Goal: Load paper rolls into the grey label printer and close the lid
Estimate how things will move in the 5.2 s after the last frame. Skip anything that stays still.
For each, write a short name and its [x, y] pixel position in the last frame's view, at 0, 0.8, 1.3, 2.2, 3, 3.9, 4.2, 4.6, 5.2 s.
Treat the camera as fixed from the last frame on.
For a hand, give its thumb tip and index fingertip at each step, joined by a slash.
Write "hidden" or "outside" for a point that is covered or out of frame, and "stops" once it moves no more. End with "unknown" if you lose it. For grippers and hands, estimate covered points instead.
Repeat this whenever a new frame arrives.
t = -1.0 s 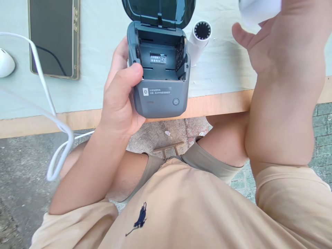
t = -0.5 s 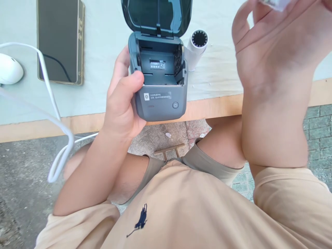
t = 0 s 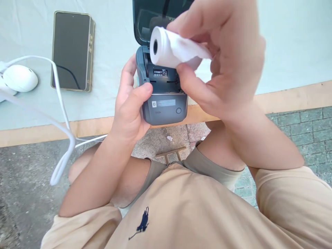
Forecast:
grey label printer: [162, 84] [157, 84] [157, 82] [155, 80] [162, 87] [163, 86] [165, 86] [166, 87] [162, 85]
white paper roll with narrow core: [175, 48] [154, 85] [160, 89] [166, 110] [167, 119] [168, 113] [168, 112] [168, 91] [194, 65]
left hand: [151, 84]/[143, 56] [147, 83]/[146, 59] [155, 96]/[143, 58] [166, 112]/[139, 55] [158, 104]/[153, 66] unknown
right hand: [187, 63]/[169, 41] [164, 103]/[165, 97] [164, 99]/[172, 43] [183, 84]/[170, 74] [175, 102]/[160, 65] [179, 94]/[164, 60] [186, 86]/[174, 52] [178, 78]/[174, 70] unknown

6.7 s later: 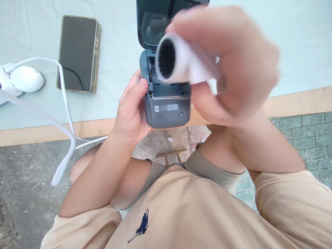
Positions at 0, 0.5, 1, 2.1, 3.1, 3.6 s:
white paper roll with wide black core: hidden [164, 80] [166, 89] hidden [163, 114] [179, 90]
left hand: [141, 77]/[157, 69] [144, 77]/[157, 70] [164, 99]/[156, 71] unknown
right hand: [198, 65]/[162, 40] [184, 78]/[178, 80] [184, 94]/[177, 63] [176, 97]/[161, 60] [179, 107]/[162, 48] [208, 21]/[187, 29]

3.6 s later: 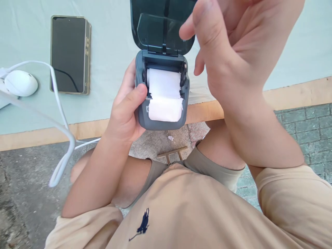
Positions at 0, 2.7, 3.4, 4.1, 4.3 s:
grey label printer: [162, 88] [161, 89] [155, 89] [156, 88] [156, 85]
white paper roll with narrow core: hidden [215, 33] [162, 90] [161, 93] [163, 96]
white paper roll with wide black core: [164, 86] hidden [239, 24] stops
left hand: [145, 82]/[152, 57] [140, 80]/[148, 59] [133, 76]/[146, 58] [154, 97]/[146, 57] [161, 105]/[146, 59]
right hand: [192, 11]/[175, 22] [193, 54]/outside [165, 93]/[169, 91] [173, 72]/[180, 39] [190, 32]/[177, 16]

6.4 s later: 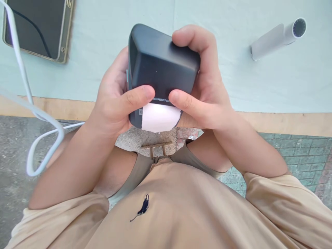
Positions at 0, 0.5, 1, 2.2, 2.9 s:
grey label printer: [162, 76] [157, 77] [157, 79] [161, 87] [158, 86]
white paper roll with narrow core: [160, 118] [155, 118] [155, 119] [163, 93] [271, 64]
left hand: [148, 90]/[157, 51] [145, 86]/[153, 57] [139, 82]/[152, 52] [143, 76]/[161, 48] [133, 68]/[154, 52]
right hand: [173, 99]/[172, 42] [165, 93]/[164, 44] [170, 95]/[167, 41] [183, 79]/[176, 73] [220, 47]/[198, 36]

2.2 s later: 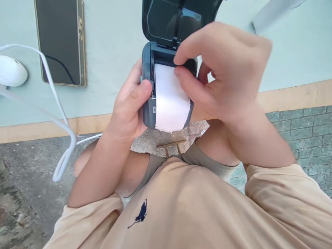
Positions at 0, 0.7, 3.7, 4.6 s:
white paper roll with narrow core: [170, 90] [273, 32] hidden [221, 47]
white paper roll with wide black core: [272, 15] hidden [169, 78] [164, 91]
left hand: [150, 79]/[161, 49] [140, 73]/[156, 54] [148, 80]/[153, 53] [161, 105]/[152, 58]
right hand: [186, 72]/[178, 68] [217, 32]/[193, 27] [190, 79]/[185, 73] [205, 55]/outside

